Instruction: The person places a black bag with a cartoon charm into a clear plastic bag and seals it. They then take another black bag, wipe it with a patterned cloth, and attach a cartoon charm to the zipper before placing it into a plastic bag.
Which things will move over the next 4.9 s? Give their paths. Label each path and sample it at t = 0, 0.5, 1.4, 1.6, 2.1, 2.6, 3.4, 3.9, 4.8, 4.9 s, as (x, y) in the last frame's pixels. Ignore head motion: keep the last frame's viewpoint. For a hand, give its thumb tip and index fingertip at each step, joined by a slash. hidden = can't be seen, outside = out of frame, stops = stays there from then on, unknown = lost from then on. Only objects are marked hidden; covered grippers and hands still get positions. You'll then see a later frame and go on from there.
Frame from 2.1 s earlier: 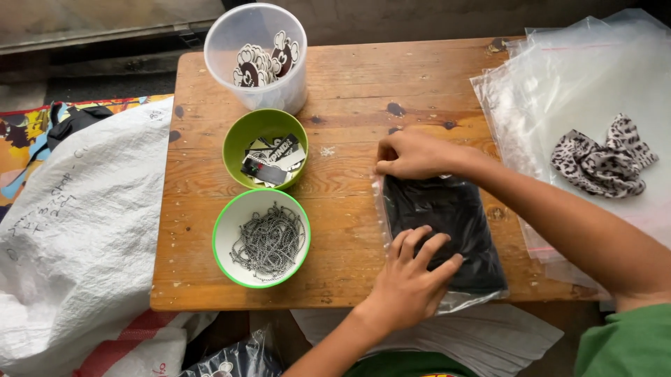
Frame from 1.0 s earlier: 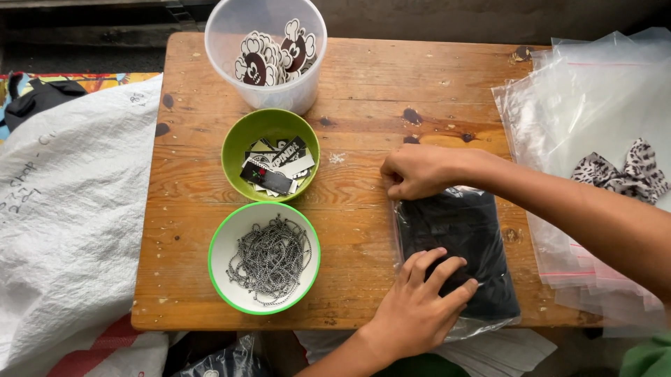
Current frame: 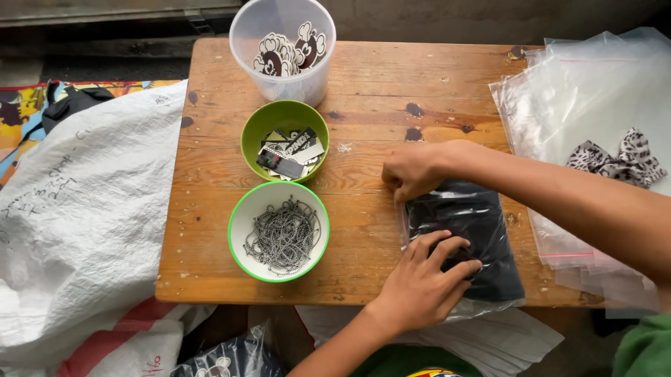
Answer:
black bag with cartoon charm in clear plastic: (462, 243) (468, 252) (532, 252) (465, 285) outside outside hidden hidden hidden hidden
left hand: (466, 280)/(476, 265) (473, 286)/(482, 270) (425, 246)/(409, 235) (367, 358)/(345, 316) outside outside outside outside outside (569, 322)/(550, 269)
right hand: (402, 195)/(407, 195) (409, 194)/(417, 194) (639, 232)/(651, 209) (574, 261)/(588, 240) outside (586, 327)/(579, 292) outside outside outside outside

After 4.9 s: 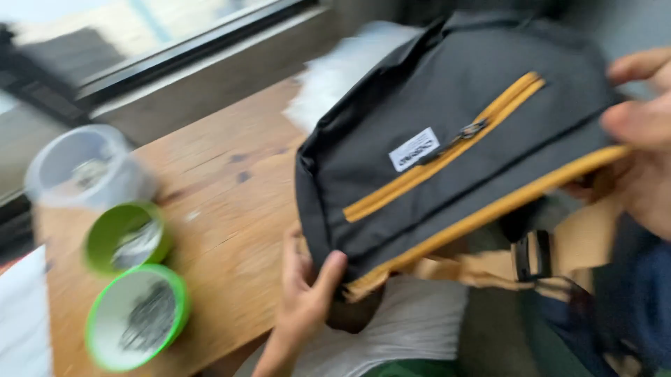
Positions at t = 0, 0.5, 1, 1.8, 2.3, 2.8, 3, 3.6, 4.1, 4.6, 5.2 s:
black bag with yellow zippers and tan strap: (456, 152) (253, 153) (256, 157) (243, 155) (231, 148) (238, 147) (238, 151) (234, 150) (238, 157) (243, 160) (246, 163)
left hand: (340, 254)/(324, 224) (216, 206)/(194, 199) (326, 226)/(297, 199) (278, 191)/(271, 182) (254, 169)/(249, 172) (245, 181)/(237, 164) (244, 183)/(228, 170) (236, 182)/(225, 165) (294, 187)/(293, 196) (310, 187)/(305, 197) (279, 224)/(275, 204)
right hand: (589, 127)/(602, 90) (322, 159)/(314, 121) (317, 194)/(309, 194) (309, 117)/(312, 94) (303, 142)/(312, 124) (314, 175)/(310, 160) (323, 177)/(311, 163) (307, 174)/(311, 156) (333, 141)/(328, 123) (323, 119)/(304, 115) (285, 206)/(284, 174)

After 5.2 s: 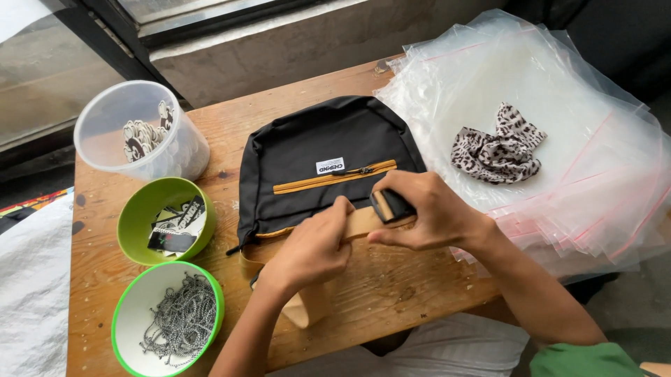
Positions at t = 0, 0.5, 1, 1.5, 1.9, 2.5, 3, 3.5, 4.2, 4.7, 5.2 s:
black bag with yellow zippers and tan strap: (328, 165) (326, 163) (322, 172) (319, 170) (335, 169) (339, 169) (339, 164) (347, 158) (362, 170) (362, 173) (345, 183)
left hand: (348, 246)/(348, 220) (378, 230)/(365, 213) (389, 220)/(368, 202) (384, 235)/(374, 223) (346, 234)/(341, 212) (347, 231)/(340, 215) (334, 193)/(328, 189) (351, 198)/(340, 199) (353, 217)/(347, 219) (352, 254)/(331, 218) (298, 263)/(282, 234)
right hand: (368, 234)/(375, 193) (406, 175)/(404, 174) (387, 205)/(393, 183) (392, 200)/(394, 177) (387, 222)/(392, 182) (390, 207)/(378, 179) (386, 195)/(375, 186) (383, 197)/(376, 187) (351, 208)/(369, 199) (361, 249)/(386, 245) (430, 215)/(430, 196)

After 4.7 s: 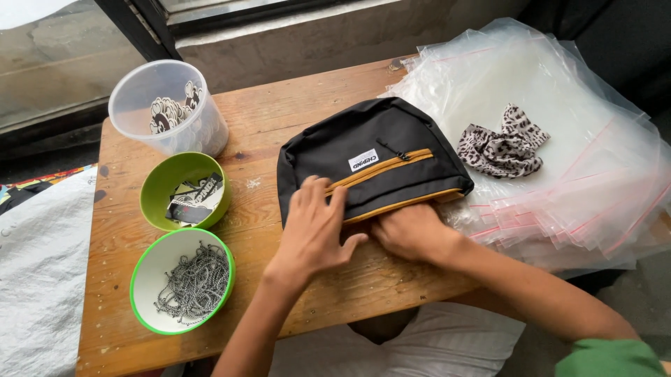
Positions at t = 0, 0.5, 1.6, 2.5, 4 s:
black bag with yellow zippers and tan strap: (371, 160) (354, 168) (371, 231) (371, 210) (368, 204)
leopard-patterned cloth: (503, 146) (503, 146) (503, 146) (487, 146) (355, 305)
left hand: (358, 235)/(341, 199) (306, 241)/(293, 213) (339, 227)/(307, 194) (320, 195)/(301, 184) (311, 194)/(297, 192)
right hand: (366, 233)/(389, 232) (434, 205)/(434, 187) (402, 325)/(395, 302) (504, 137)/(502, 133) (362, 267)/(341, 274)

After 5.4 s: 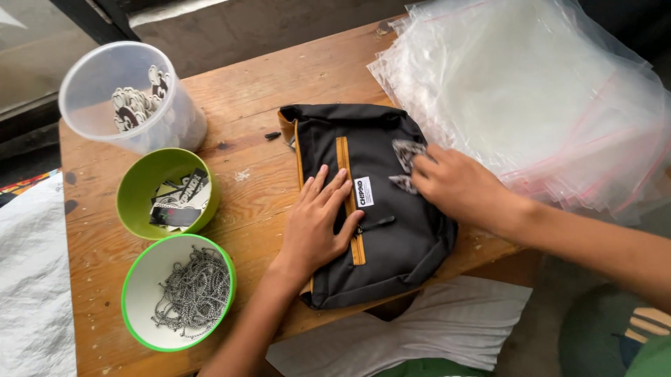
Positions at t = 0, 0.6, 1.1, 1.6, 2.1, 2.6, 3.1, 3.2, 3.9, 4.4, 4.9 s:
black bag with yellow zippers and tan strap: (369, 202) (374, 203) (374, 200) (374, 197) (381, 207) (386, 208) (384, 207) (377, 209) (378, 213) (376, 209) (382, 207)
leopard-patterned cloth: (409, 165) (383, 309) (365, 226) (373, 347) (346, 268) (316, 126) (404, 146) (425, 178) (407, 278) (365, 226) (311, 136)
left hand: (362, 213)/(352, 182) (362, 215)/(354, 183) (344, 211)/(353, 181) (344, 211)/(353, 180) (322, 206)/(320, 166) (334, 202)/(331, 169) (369, 225)/(375, 196) (369, 224)/(374, 197) (364, 223)/(375, 197) (330, 207)/(332, 166) (320, 207)/(307, 166)
right hand: (429, 176)/(420, 177) (419, 287)/(381, 285) (387, 257)/(369, 242) (395, 333)/(362, 324) (376, 268)/(348, 256) (341, 128)/(329, 106) (418, 164)/(413, 162) (439, 203)/(429, 198) (423, 267)/(388, 259) (385, 212)/(358, 205) (330, 161)/(321, 151)

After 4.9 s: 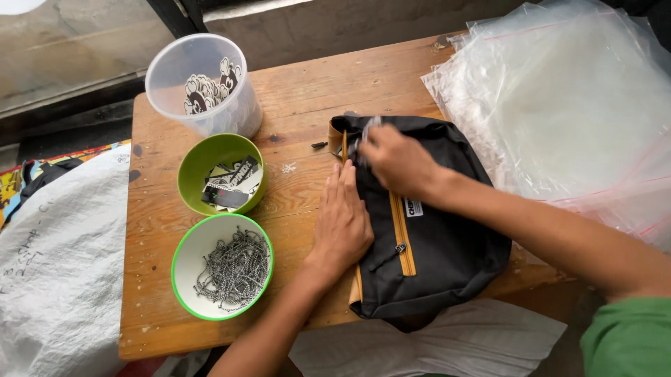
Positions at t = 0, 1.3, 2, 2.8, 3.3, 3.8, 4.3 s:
black bag with yellow zippers and tan strap: (423, 215) (418, 214) (404, 199) (405, 211) (407, 204) (408, 210) (408, 219)
leopard-patterned cloth: (366, 136) (477, 229) (465, 108) (350, 147) (381, 318) (376, 300) (353, 137)
left hand: (360, 206)/(354, 165) (392, 217)/(399, 207) (365, 184)/(357, 184) (338, 183)/(332, 193) (342, 186)/(333, 192) (344, 188)/(335, 198) (403, 224)/(413, 189)
right hand: (374, 164)/(366, 154) (501, 256)/(474, 238) (461, 124)/(472, 111) (354, 162)/(347, 153) (414, 311)/(393, 320) (398, 303)/(373, 293) (379, 142)/(361, 138)

